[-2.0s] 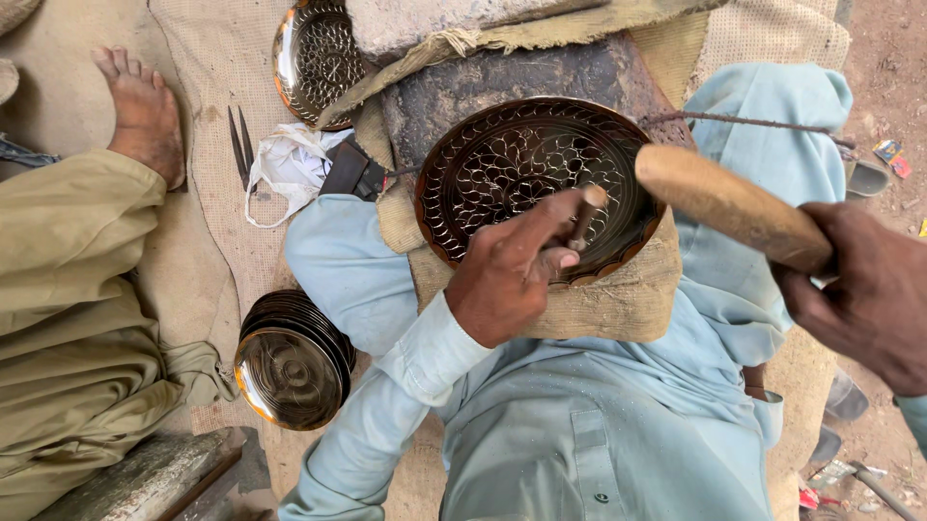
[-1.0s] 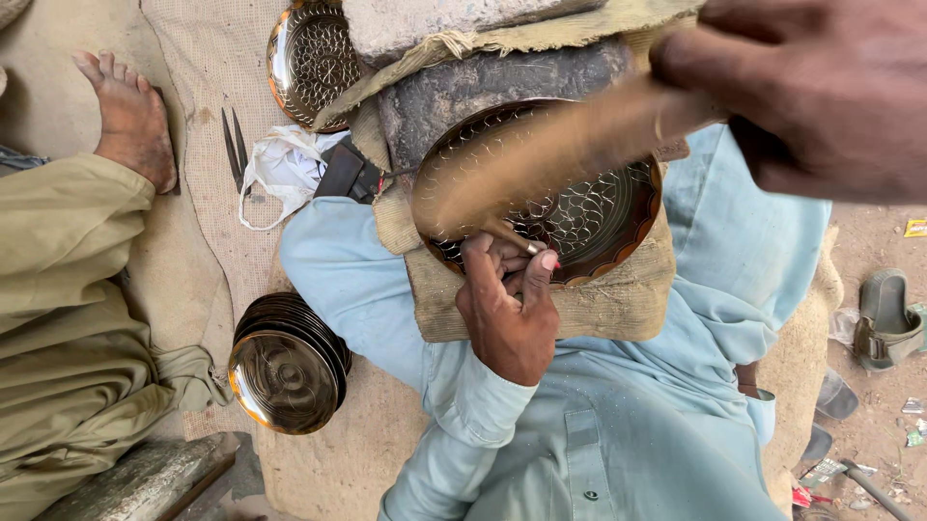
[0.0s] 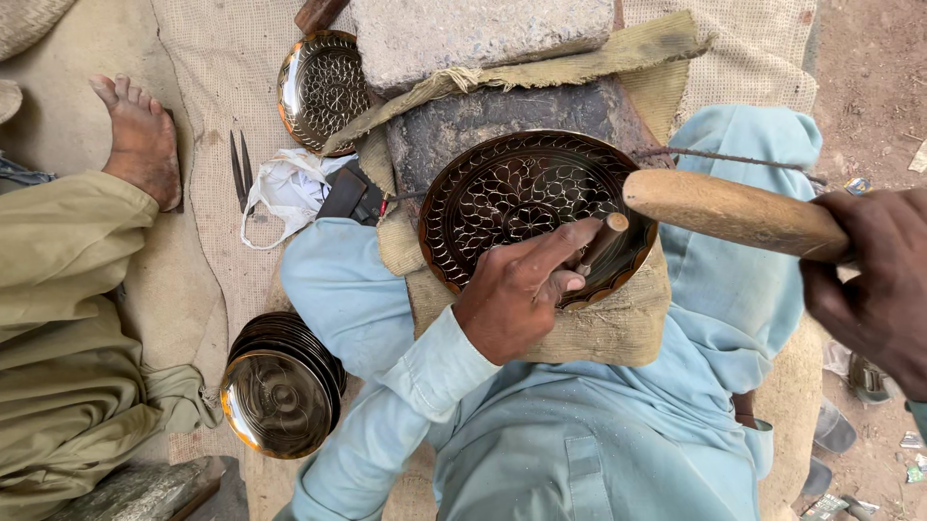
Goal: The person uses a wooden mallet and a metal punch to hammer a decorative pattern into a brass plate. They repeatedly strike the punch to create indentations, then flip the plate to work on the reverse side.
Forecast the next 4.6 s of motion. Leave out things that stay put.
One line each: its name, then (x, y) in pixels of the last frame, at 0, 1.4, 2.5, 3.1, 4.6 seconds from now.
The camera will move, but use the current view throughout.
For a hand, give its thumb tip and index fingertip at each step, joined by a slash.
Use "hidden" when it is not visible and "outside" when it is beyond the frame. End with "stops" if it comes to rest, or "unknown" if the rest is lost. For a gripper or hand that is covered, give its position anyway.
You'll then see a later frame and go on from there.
wooden mallet: (739, 214) (790, 146) (638, 145) (658, 117) (706, 235)
metal punch with wooden handle: (600, 246) (603, 233) (524, 244) (562, 228) (594, 257)
left hand: (576, 276)/(602, 216) (586, 274)/(595, 213) (557, 266)/(527, 245) (570, 268)/(557, 219) (547, 279)/(600, 231)
right hand: (818, 255)/(829, 219) (826, 215)/(788, 165) (791, 127)/(740, 81) (832, 124)/(771, 86) (719, 285)/(758, 252)

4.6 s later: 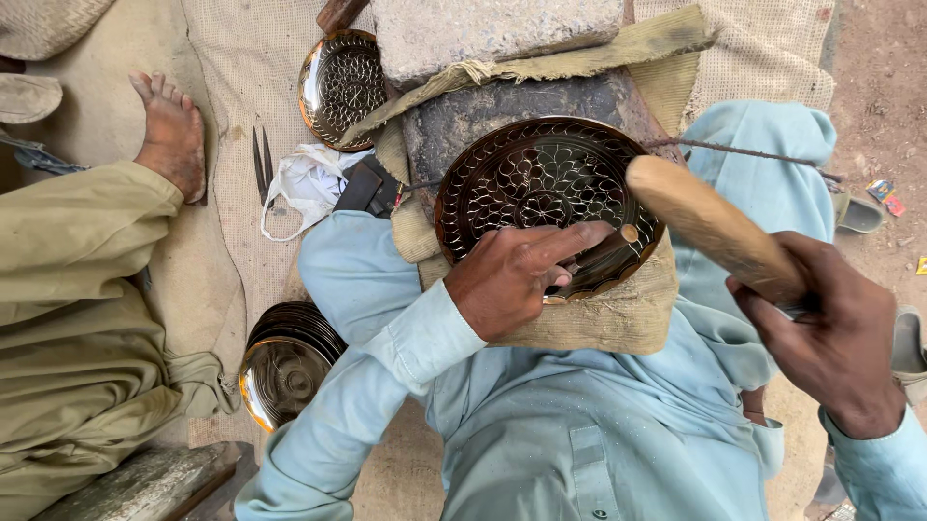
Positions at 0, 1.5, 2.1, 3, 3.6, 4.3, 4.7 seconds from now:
wooden mallet: (720, 232) (724, 161) (727, 251) (642, 56) (728, 152) (742, 205) (671, 194)
metal punch with wooden handle: (605, 250) (574, 228) (598, 242) (513, 252) (580, 226) (603, 244) (582, 246)
left hand: (558, 272)/(611, 224) (558, 272)/(564, 213) (568, 262)/(607, 210) (552, 268)/(513, 244) (567, 270)/(569, 211) (569, 273)/(603, 220) (561, 271)/(586, 214)
right hand: (732, 282)/(773, 248) (785, 239)/(776, 182) (766, 306)/(784, 266) (717, 159)/(697, 90) (785, 238)/(773, 176) (800, 261)/(819, 212) (795, 221)/(783, 166)

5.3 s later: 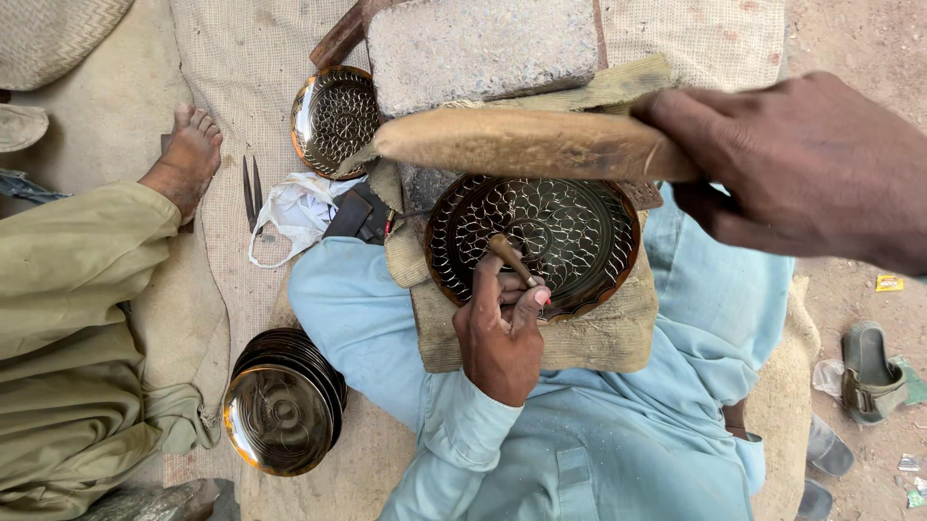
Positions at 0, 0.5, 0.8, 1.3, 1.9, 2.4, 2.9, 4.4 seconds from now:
wooden mallet: (539, 143) (671, 224) (679, 241) (658, 223) (533, 165) (624, 204) (652, 213) (605, 205)
metal punch with wooden handle: (514, 262) (573, 258) (595, 272) (567, 266) (511, 263) (567, 255) (561, 254) (568, 259)
left hand: (544, 287)/(513, 252) (562, 287)/(571, 226) (561, 297)/(596, 247) (557, 285)/(585, 232) (548, 281)/(509, 254) (560, 291)/(563, 234) stops
right hand: (700, 182)/(668, 132) (757, 259)/(754, 199) (735, 293)/(755, 247) (745, 249)/(748, 195) (674, 181)/(654, 119) (736, 227)/(717, 187) (728, 245)/(728, 192) (708, 213)/(704, 176)

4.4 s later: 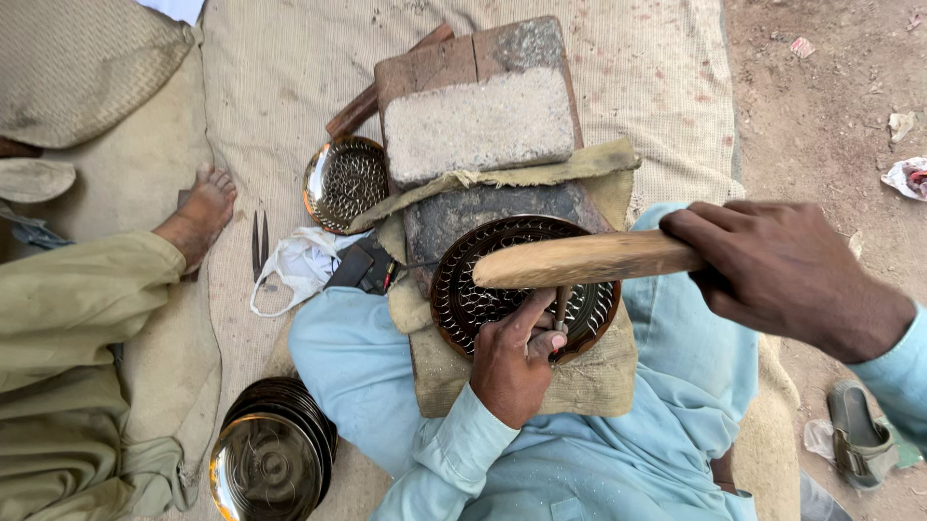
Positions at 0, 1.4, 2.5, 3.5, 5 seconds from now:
wooden mallet: (594, 259) (632, 288) (585, 261) (644, 337) (587, 244)
metal punch with wooden handle: (562, 305) (558, 307) (480, 314) (561, 324) (513, 300)
left hand: (558, 335)/(558, 280) (531, 328)/(566, 282) (515, 329)/(485, 311) (529, 343)/(566, 308) (527, 330)/(510, 283)
right hand: (684, 266)/(678, 235) (663, 340)/(674, 303) (675, 278)/(671, 228) (693, 388)/(703, 354) (706, 265)/(695, 232)

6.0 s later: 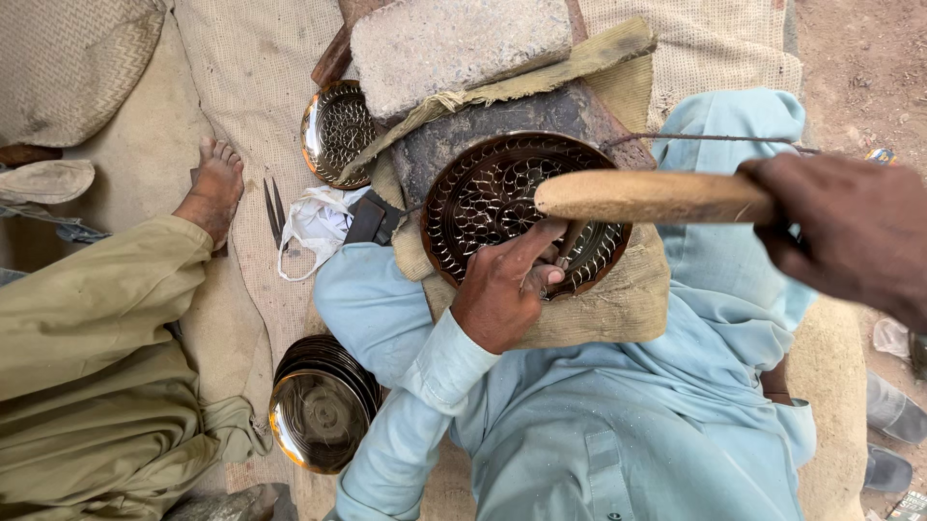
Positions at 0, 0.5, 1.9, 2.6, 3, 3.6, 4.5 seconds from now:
wooden mallet: (659, 197) (559, 98) (664, 163) (540, 91) (719, 118) (857, 143) (484, 109)
metal punch with wooden handle: (569, 243) (503, 249) (565, 235) (521, 235) (571, 218) (615, 233) (503, 243)
left hand: (558, 269)/(569, 213) (539, 266)/(503, 242) (560, 265)/(558, 207) (547, 263)/(517, 223) (567, 261)/(563, 202) (580, 257)/(619, 209) (542, 258)/(513, 251)
right hand: (745, 228)/(748, 176) (699, 141)/(675, 85) (758, 181)/(753, 129) (690, 122)/(643, 81) (763, 191)/(757, 149) (781, 225)/(814, 208) (638, 130)/(578, 83)

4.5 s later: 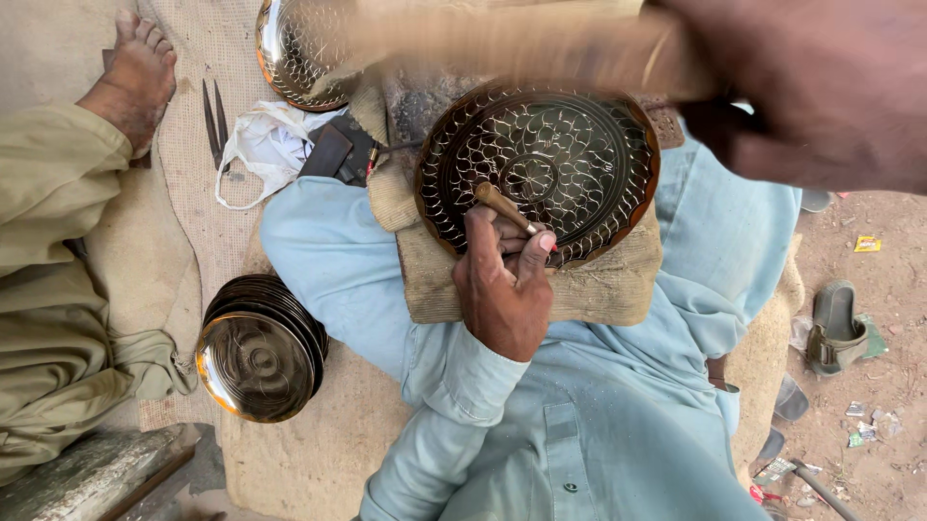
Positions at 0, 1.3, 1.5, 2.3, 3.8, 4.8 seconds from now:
wooden mallet: (521, 43) (783, 103) (666, 68) (662, 83) outside outside
metal punch with wooden handle: (507, 208) (331, 155) (386, 135) (239, 78) (310, 168) outside
densely patterned brass plate: (537, 174) (537, 174) (525, 152) (328, 47) (292, 28) (292, 28)
shiny brass plate with faint flower outline: (255, 366) (255, 366) (255, 366) (255, 366) (465, 86) (538, 134)
thin metal rod: (711, 113) (711, 113) (711, 113) (711, 113) outside (705, 23)
left hand: (548, 232)/(516, 220) (395, 188)/(350, 143) (410, 156)/(394, 164) (290, 92)/(259, 83) (371, 148)/(343, 173) (453, 77)/(390, 51)
right hand: (692, 108)/(643, 35) (707, 219)/(744, 195) (624, 203)/(651, 165) (604, 197)/(611, 154) outside outside

